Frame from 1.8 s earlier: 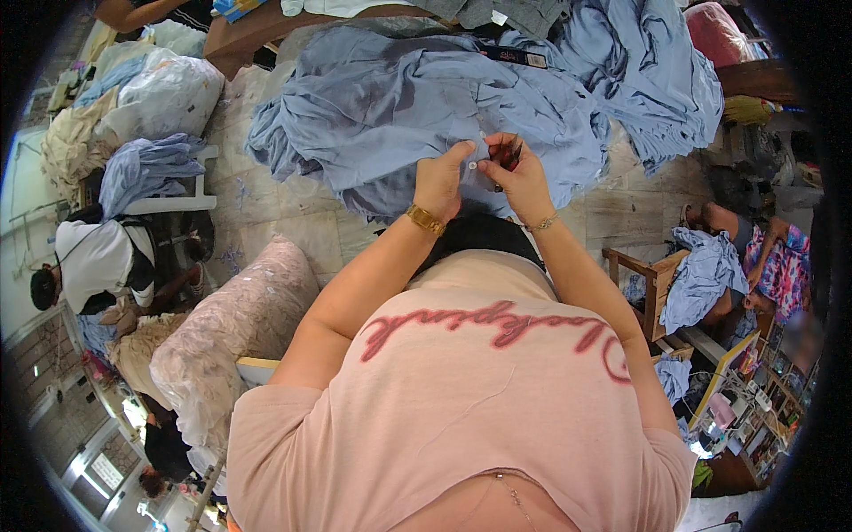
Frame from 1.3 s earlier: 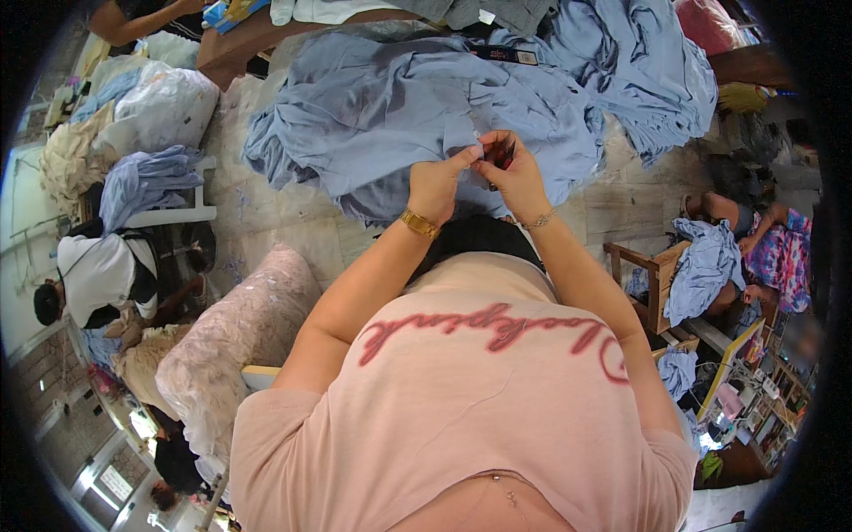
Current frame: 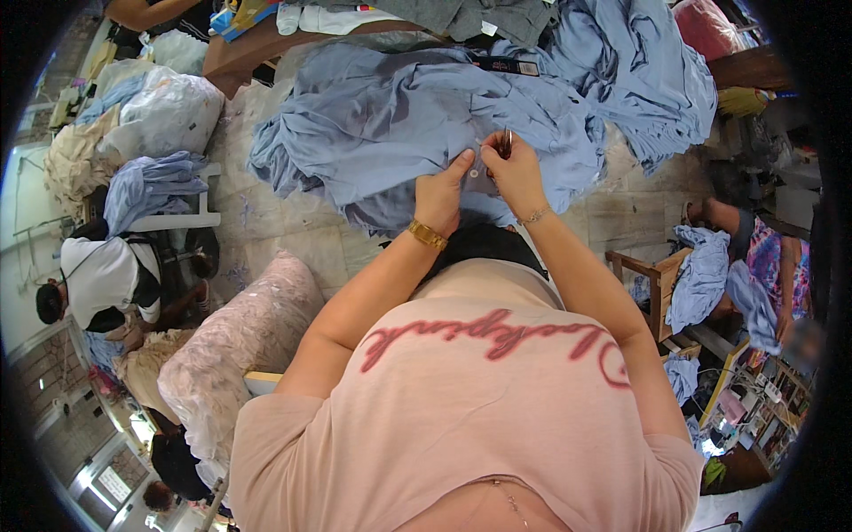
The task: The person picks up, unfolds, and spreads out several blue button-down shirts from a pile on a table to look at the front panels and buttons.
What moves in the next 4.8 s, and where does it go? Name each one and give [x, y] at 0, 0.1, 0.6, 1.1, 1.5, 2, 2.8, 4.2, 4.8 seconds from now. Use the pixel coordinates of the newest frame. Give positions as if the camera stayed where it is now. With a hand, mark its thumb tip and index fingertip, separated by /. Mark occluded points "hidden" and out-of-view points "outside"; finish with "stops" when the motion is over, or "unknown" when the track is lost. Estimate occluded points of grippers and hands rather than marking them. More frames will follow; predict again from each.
blue button-down shirt: [442, 125] [441, 126] [441, 126] [443, 127] [442, 127] [443, 128] [441, 128] [445, 127] [444, 143]
small metal thread snips: [506, 144] [502, 149] [505, 159] [504, 165] [516, 169] [489, 166] [525, 173] [517, 182] [516, 220]
left hand: [470, 153]/[466, 150] [469, 155]/[466, 151] [462, 152]/[466, 150] [469, 152]/[470, 158] [474, 164]/[464, 154] [472, 166]/[467, 161] [473, 165]/[468, 153] [460, 184]/[458, 182] [438, 223]/[443, 205]
right hand: [482, 151]/[488, 150] [482, 150]/[487, 151] [479, 165]/[484, 148] [478, 174]/[485, 154] [507, 180]/[516, 155] [493, 179]/[498, 163] [502, 176]/[514, 165] [491, 190]/[500, 189] [511, 224]/[511, 226]

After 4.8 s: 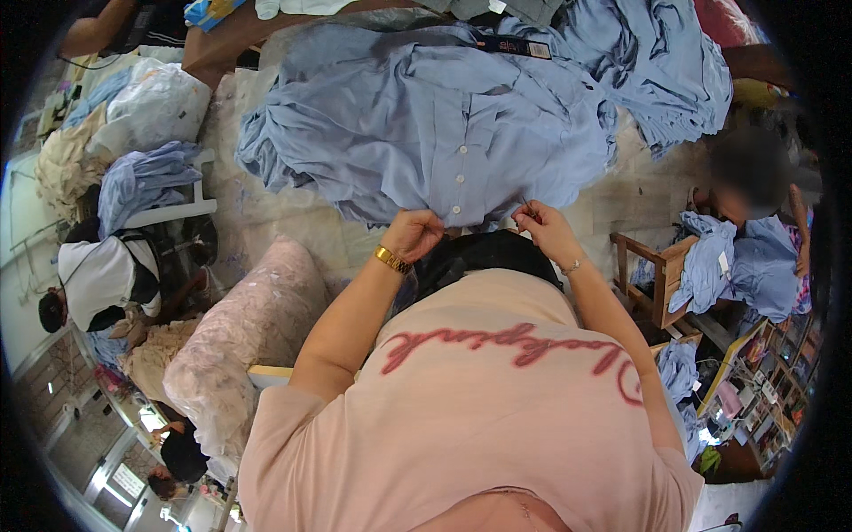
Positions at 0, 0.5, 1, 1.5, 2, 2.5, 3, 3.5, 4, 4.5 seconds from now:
blue button-down shirt: [446, 130] [445, 127] [453, 126] [558, 149] [689, 364] [652, 439] [613, 459] [533, 461] [559, 437] [573, 399]
small metal thread snips: [523, 213] [524, 213] [544, 222] [549, 300] [549, 347] [521, 401] [487, 455] [451, 503] [538, 463] hidden
left hand: [440, 218]/[446, 199] [439, 216]/[442, 203] [435, 192]/[429, 178] [451, 156]/[447, 151] [677, 291]/[676, 271] [673, 400]/[670, 393] [617, 436]/[603, 431] [546, 393]/[542, 395] [592, 369]/[607, 366] [573, 242]/[571, 228]
right hand: [518, 218]/[517, 219] [519, 219]/[518, 219] [535, 224]/[536, 224] [590, 289]/[588, 289] [547, 345]/[545, 339] [624, 416]/[632, 424] [590, 434]/[589, 424] [466, 501]/[466, 496] [545, 460]/[544, 459] [563, 347]/[560, 344]

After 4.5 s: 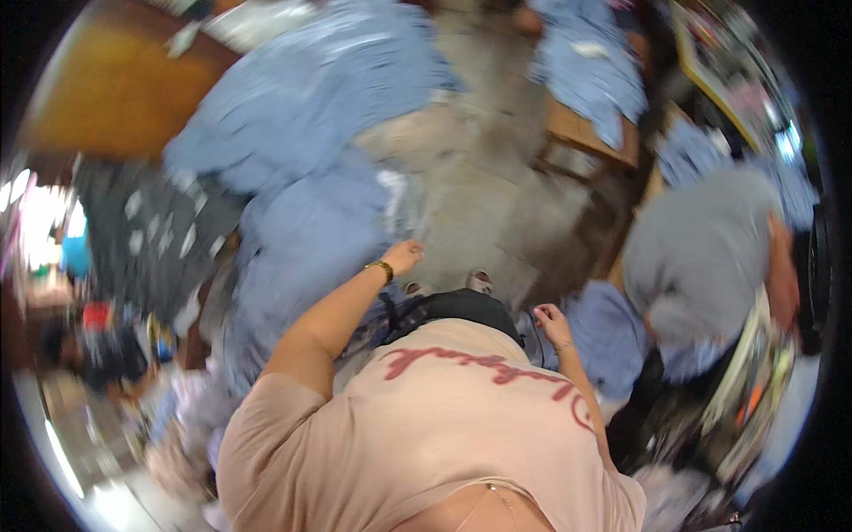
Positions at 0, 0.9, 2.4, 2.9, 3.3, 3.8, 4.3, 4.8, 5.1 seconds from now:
blue button-down shirt: [306, 246] [297, 298] [184, 273] [276, 304] [283, 306] [294, 304] [283, 313] [275, 315] [275, 316]
small metal thread snips: hidden hidden [201, 84] [356, 206] [382, 199] [354, 258] [330, 306] [307, 310] [306, 313]
left hand: [422, 256]/[419, 247] [273, 363]/[281, 362] [107, 400]/[101, 391] [281, 395]/[281, 396] [295, 395]/[302, 396] [329, 336]/[336, 330] [320, 320]/[324, 315] [311, 323]/[309, 318] [310, 324]/[309, 319]
right hand: [537, 311]/[538, 310] [378, 216]/[385, 213] [177, 84]/[168, 75] [350, 219]/[357, 213] [373, 208]/[381, 204] [356, 263]/[350, 260] [334, 309]/[322, 307] [313, 309]/[302, 307] [311, 311]/[302, 308]

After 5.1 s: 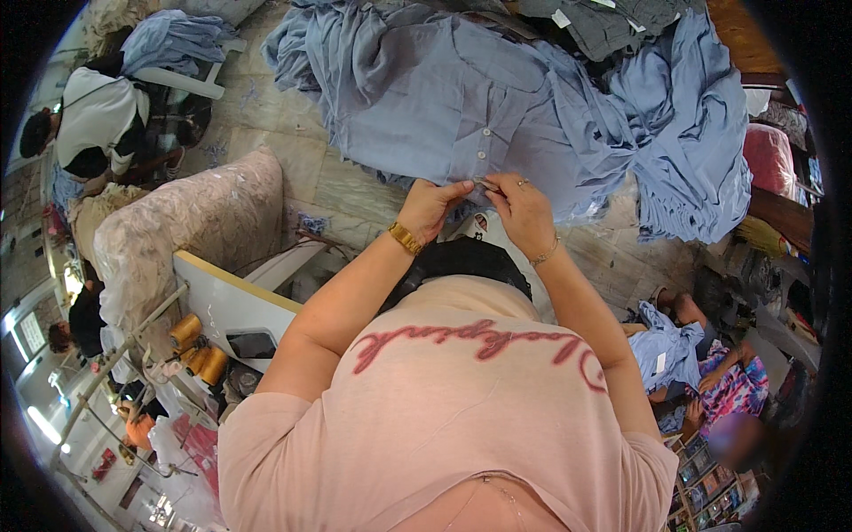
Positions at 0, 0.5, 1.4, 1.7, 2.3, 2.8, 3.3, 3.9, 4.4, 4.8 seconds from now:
blue button-down shirt: [466, 117] [465, 116] [467, 115] [466, 114] [465, 112] [465, 110] [463, 110] [466, 122] [484, 124] outside
small metal thread snips: [490, 185] [503, 172] [487, 162] [487, 162] [494, 138] [495, 141] [488, 139] [573, 222] [731, 232] hidden
left hand: [467, 183]/[466, 169] [461, 177]/[466, 177] [470, 161]/[476, 158] [467, 163]/[474, 160] [460, 160]/[459, 153] [465, 138]/[477, 140] [458, 135]/[477, 138] [356, 154]/[342, 148] [357, 122]/[362, 119] unknown
right hand: [494, 194]/[496, 179] [487, 172]/[492, 172] [490, 169]/[496, 161] [494, 169]/[500, 163] [492, 148]/[501, 127] [498, 153]/[499, 136] [495, 147]/[497, 133] [562, 213]/[565, 218] [637, 218]/[632, 225] unknown

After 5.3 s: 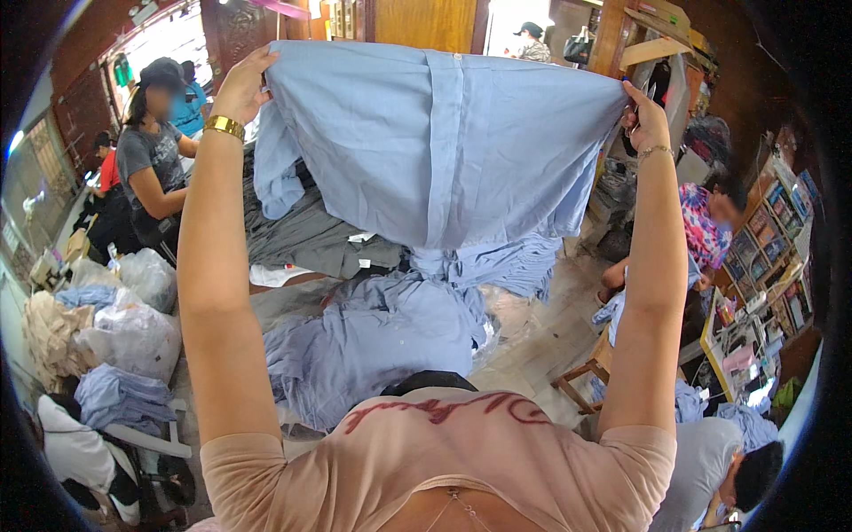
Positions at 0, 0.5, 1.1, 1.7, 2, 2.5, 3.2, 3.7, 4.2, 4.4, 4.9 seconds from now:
blue button-down shirt: [446, 144] [498, 212] [536, 159] [503, 215] [537, 253] [524, 134] [490, 209] [491, 206] [484, 208] [478, 213] [470, 223]
small metal thread snips: hidden hidden hidden [661, 207] hidden hidden hidden [537, 232] [534, 234] [541, 240] [503, 322]
left hand: [273, 50]/[273, 46] [345, 112]/[350, 105] outside [389, 98]/[394, 78] [410, 227]/[416, 203] [468, 62]/[462, 52] [471, 228]/[472, 225] [473, 227]/[475, 223] [472, 231]/[475, 230] [467, 237]/[474, 233] [316, 374]/[315, 373]
right hand: [623, 81]/[630, 92] [660, 161]/[655, 165] [682, 146]/[677, 148] [646, 205]/[644, 201] [644, 236]/[641, 227] [611, 127]/[608, 125] [548, 235]/[547, 234] [529, 231]/[530, 234] [527, 238]/[527, 228] [540, 241]/[538, 234] [499, 328]/[496, 328]

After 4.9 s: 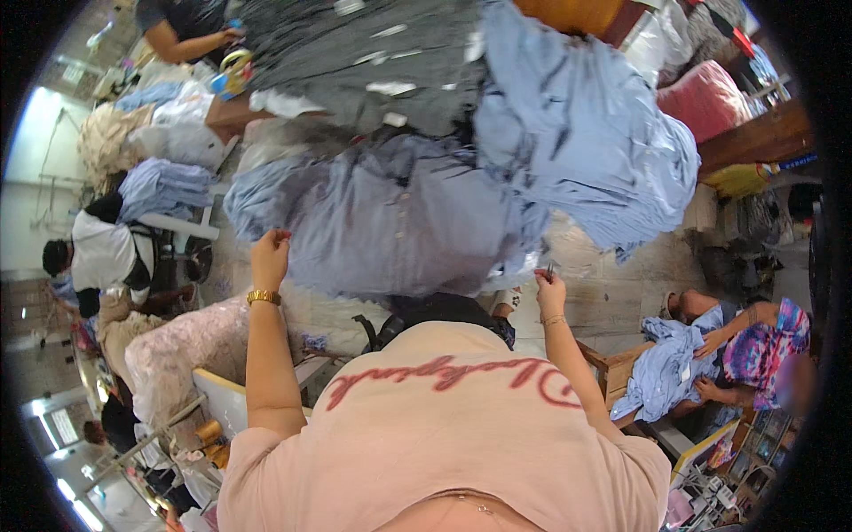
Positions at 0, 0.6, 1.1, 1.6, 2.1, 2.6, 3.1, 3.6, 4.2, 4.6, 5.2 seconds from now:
blue button-down shirt: [399, 226] [397, 227] [394, 229] [422, 222] [328, 177] [343, 129] [379, 220] [391, 225] [382, 220] stops
small metal thread snips: [549, 270] hidden hidden hidden hidden [618, 273] [530, 274] [490, 277] [393, 261] stops
left hand: [287, 240]/[288, 237] [293, 247]/[285, 241] [298, 257]/[302, 257] [247, 184]/[265, 175] [93, 167]/[93, 148] [125, 102]/[129, 89] [250, 270]/[256, 265] [325, 265]/[328, 260] [371, 244]/[364, 245] [376, 239]/[371, 242] [374, 245]/[373, 244]
right hand: [539, 274]/[537, 271] [501, 270]/[503, 271] [522, 269]/[518, 280] [674, 244]/[662, 247] unknown

